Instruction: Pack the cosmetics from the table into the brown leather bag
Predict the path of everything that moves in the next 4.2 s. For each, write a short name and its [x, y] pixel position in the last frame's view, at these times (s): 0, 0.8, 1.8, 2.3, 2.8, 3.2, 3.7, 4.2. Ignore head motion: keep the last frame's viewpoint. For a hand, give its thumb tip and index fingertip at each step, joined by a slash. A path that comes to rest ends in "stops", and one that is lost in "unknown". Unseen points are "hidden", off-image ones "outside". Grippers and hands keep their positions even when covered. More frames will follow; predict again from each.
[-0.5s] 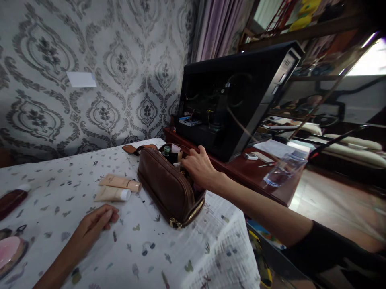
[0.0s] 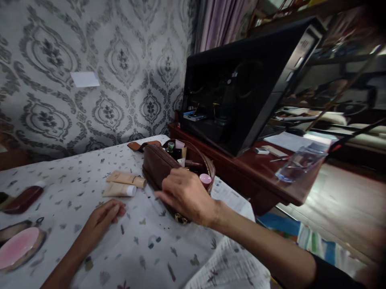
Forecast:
cream tube with white cap: [119, 190] [119, 190] hidden hidden hidden [128, 192] [117, 204] [116, 209]
brown leather bag: [176, 175] [176, 175] [176, 175] [182, 181] [184, 177] stops
left hand: [121, 204]/[125, 210] [125, 200]/[123, 182] [160, 166]/[167, 154] [172, 181]/[190, 168] [156, 181]/[160, 162] [127, 198]/[123, 180] [121, 207]/[116, 199] [112, 203]/[116, 201]
right hand: [154, 190]/[167, 194] [135, 202]/[134, 183] [133, 210]/[127, 207] unknown

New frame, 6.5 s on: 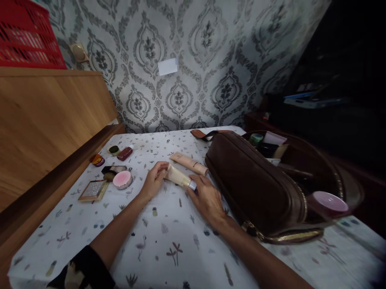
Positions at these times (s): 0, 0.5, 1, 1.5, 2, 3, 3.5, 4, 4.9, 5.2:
dark red bottle with white cap: [125, 153] [125, 153] [129, 152] [132, 151] [141, 154] [160, 165] [159, 171] [165, 188] [168, 208] [165, 212]
left hand: [165, 169]/[169, 165] [155, 164]/[157, 156] [135, 153]/[129, 149] [134, 155]/[129, 149] [141, 154]/[138, 151] [157, 166]/[162, 165] [160, 174]/[160, 166] [167, 181]/[168, 177] [170, 212]/[173, 194] [167, 217]/[170, 201]

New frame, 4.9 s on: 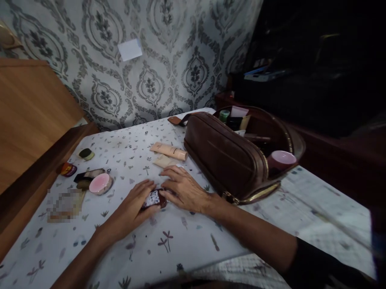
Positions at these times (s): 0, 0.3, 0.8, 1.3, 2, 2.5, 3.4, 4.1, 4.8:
dark red bottle with white cap: [154, 199] [151, 204] [166, 192] [174, 174] [252, 176] [323, 99] [207, 129] [210, 129] hidden
brown leather bag: [240, 155] [240, 155] [240, 155] [240, 155] [247, 154] [241, 160] [232, 161] stops
right hand: [160, 193]/[162, 190] [157, 205]/[164, 193] [170, 172]/[170, 174] [177, 174]/[182, 167] [271, 190]/[247, 179] [381, 63]/[348, 91] [209, 117]/[201, 117] [209, 121]/[209, 123] unknown

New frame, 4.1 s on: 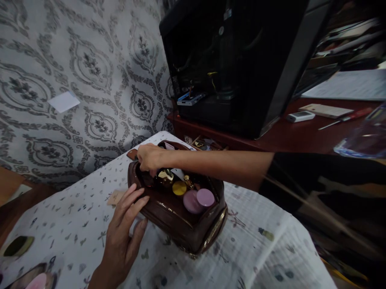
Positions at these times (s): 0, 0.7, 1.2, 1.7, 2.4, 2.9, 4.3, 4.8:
left hand: [142, 216]/[150, 198] [142, 215]/[150, 199] [143, 215]/[152, 196] [143, 216]/[151, 196] [143, 218]/[151, 196] [143, 217]/[151, 196] [145, 216]/[152, 193] [146, 213]/[154, 190]

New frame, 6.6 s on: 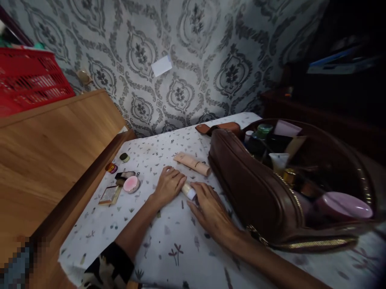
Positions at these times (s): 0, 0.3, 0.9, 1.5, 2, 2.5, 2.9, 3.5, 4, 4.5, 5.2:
cream tube with white cap: [187, 189] [186, 188] [187, 177] [190, 178] [187, 184] [181, 188] [183, 187] [186, 185] [185, 187] [180, 184] [181, 185]
left hand: [185, 177]/[185, 181] [187, 177]/[187, 183] [173, 169]/[174, 163] [167, 172]/[169, 160] [179, 184]/[185, 172] [176, 176]/[177, 180] [184, 190]/[184, 181] [184, 188]/[179, 180] [184, 191]/[180, 184] [181, 189]/[176, 185] [180, 189]/[177, 186]
right hand: [191, 199]/[188, 186] [189, 196]/[186, 185] [189, 200]/[186, 185] [198, 210]/[186, 184] [192, 199]/[191, 178] [189, 202]/[187, 192] [193, 193]/[190, 180] [188, 169]/[189, 176] [189, 175]/[191, 183] [187, 178]/[188, 169] [187, 176]/[190, 181]

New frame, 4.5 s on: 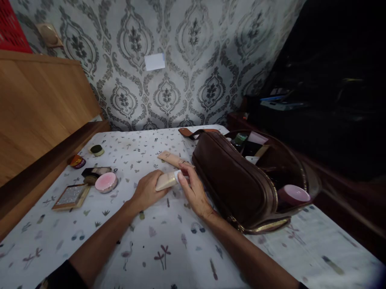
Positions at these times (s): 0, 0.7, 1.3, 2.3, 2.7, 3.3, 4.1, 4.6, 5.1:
cream tube with white cap: [167, 181] [168, 182] [167, 182] [177, 163] [184, 144] [289, 146] [325, 145] [245, 137] hidden
brown leather bag: [250, 178] [250, 178] [250, 178] [250, 178] [250, 178] [250, 178] [247, 188] [244, 188] [244, 187]
right hand: [179, 174]/[177, 166] [178, 172]/[179, 178] [179, 173]/[178, 177] [211, 176]/[184, 171] [230, 176]/[195, 161] [327, 121]/[317, 89] [344, 124]/[329, 137] [253, 137]/[239, 142] unknown

